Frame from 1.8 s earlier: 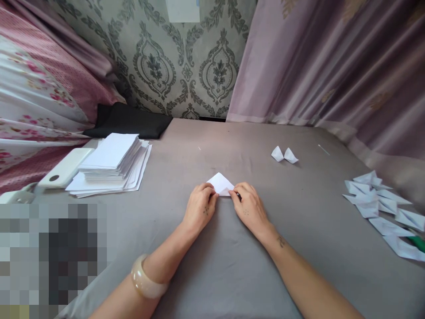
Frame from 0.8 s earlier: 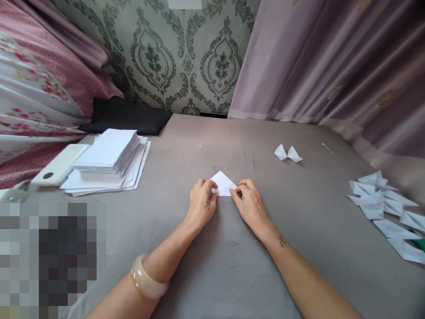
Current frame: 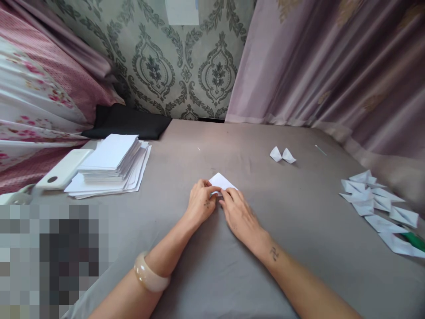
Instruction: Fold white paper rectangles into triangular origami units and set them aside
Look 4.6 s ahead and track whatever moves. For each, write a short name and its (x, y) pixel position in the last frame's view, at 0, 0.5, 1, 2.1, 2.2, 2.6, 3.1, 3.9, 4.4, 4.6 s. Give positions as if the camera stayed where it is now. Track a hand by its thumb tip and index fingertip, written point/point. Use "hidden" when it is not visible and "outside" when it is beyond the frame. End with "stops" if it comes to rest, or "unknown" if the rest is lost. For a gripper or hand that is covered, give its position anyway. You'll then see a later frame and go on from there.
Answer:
left hand: (215, 195)/(220, 190) (206, 186)/(204, 187) (210, 203)/(217, 195) (201, 202)/(220, 197) (202, 201)/(220, 196) (212, 198)/(223, 194) (225, 198)/(225, 200) (224, 192)/(226, 195) (224, 193)/(225, 195) (222, 190)/(216, 189)
right hand: (222, 201)/(218, 193) (219, 203)/(218, 192) (230, 195)/(220, 189) (238, 204)/(225, 200) (239, 206)/(225, 203) (242, 202)/(226, 199) (242, 203)/(226, 202) (243, 203)/(227, 205) (243, 203)/(224, 201) (240, 202)/(224, 202)

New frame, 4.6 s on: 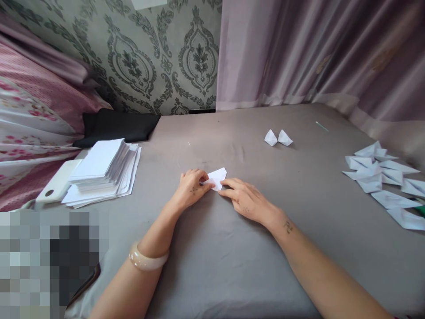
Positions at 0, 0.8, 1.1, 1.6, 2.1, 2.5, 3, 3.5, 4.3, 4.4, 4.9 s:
left hand: (213, 183)/(208, 183) (210, 179)/(207, 183) (210, 179)/(207, 183) (210, 179)/(206, 183) (221, 205)/(216, 187) (220, 205)/(212, 185) (208, 185)/(215, 181) (211, 191)/(218, 192) (214, 184)/(210, 168) stops
right hand: (232, 193)/(216, 195) (230, 193)/(216, 197) (230, 194)/(214, 193) (229, 193)/(214, 193) (229, 193)/(212, 188) (229, 195)/(211, 187) (225, 197)/(213, 192) (229, 206)/(214, 203) (224, 180)/(223, 172) (225, 180)/(224, 173) (224, 181)/(224, 180)

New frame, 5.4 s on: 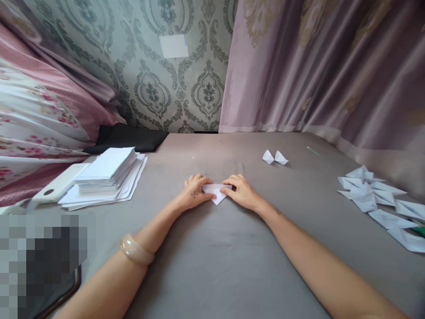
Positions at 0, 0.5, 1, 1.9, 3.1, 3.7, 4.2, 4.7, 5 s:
left hand: (217, 196)/(213, 186) (211, 190)/(213, 191) (210, 191)/(213, 194) (210, 190)/(207, 197) (213, 186)/(206, 185) (209, 188)/(209, 188) (211, 195)/(210, 197) (209, 193)/(203, 196) (208, 191)/(201, 199)
right hand: (222, 189)/(220, 187) (222, 190)/(219, 191) (226, 193)/(219, 194) (218, 197)/(215, 188) (229, 188)/(227, 179) (230, 188)/(227, 191) (229, 193)/(228, 196) (229, 190)/(233, 197) (230, 190)/(237, 197)

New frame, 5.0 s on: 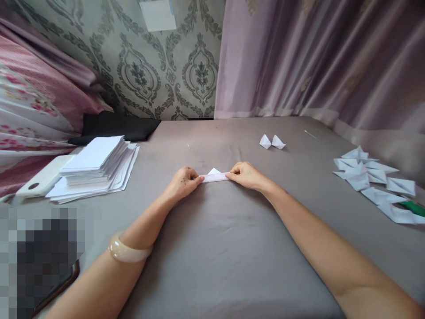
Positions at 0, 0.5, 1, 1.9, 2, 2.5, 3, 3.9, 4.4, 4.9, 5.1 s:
white paper folded into a triangle: (214, 175) (214, 175) (215, 176) (213, 176) (213, 175) (218, 175) (215, 163) (210, 175) stops
left hand: (205, 178)/(198, 186) (204, 178)/(198, 185) (203, 178)/(208, 171) (201, 191)/(206, 193) (199, 193)/(205, 194) (214, 180)/(213, 176) (208, 167)/(211, 171) (204, 164)/(211, 163) (213, 169)/(213, 158) stops
right hand: (227, 175)/(234, 182) (227, 174)/(236, 181) (228, 175)/(233, 179) (219, 189)/(214, 180) (221, 187)/(218, 182) (234, 174)/(229, 175) (227, 161)/(232, 157) (216, 173)/(205, 164) (218, 174)/(207, 156) (218, 167)/(210, 159) (217, 167)/(210, 161)

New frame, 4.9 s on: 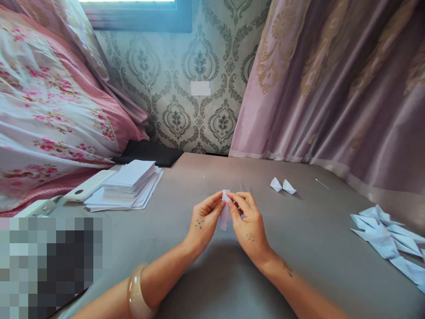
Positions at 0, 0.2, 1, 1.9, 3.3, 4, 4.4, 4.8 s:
white paper folded into a triangle: (225, 208) (225, 209) (228, 211) (229, 211) (222, 215) (223, 216) (221, 218) (221, 219)
left hand: (227, 204)/(227, 193) (228, 205)/(228, 194) (227, 207)/(229, 197) (228, 207)/(230, 198) (221, 195)/(224, 197) (224, 200)/(224, 202) stops
right hand: (232, 202)/(226, 194) (231, 202)/(226, 195) (233, 201)/(227, 199) (230, 200)/(227, 201) (227, 198)/(223, 200) (223, 204)/(222, 198) (223, 206)/(218, 198) (227, 208)/(215, 196)

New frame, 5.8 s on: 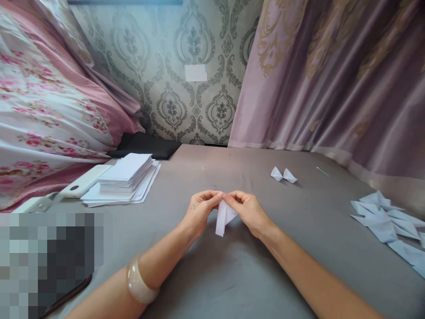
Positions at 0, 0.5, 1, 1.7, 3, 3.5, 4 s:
white paper folded into a triangle: (224, 214) (224, 215) (239, 211) (229, 197) (226, 201) (228, 203) (228, 207)
left hand: (225, 195)/(225, 198) (224, 198)/(226, 199) (230, 208)/(238, 206) (229, 198)/(227, 201) (227, 195)/(226, 187) (231, 198)/(232, 190) (232, 200)/(233, 191)

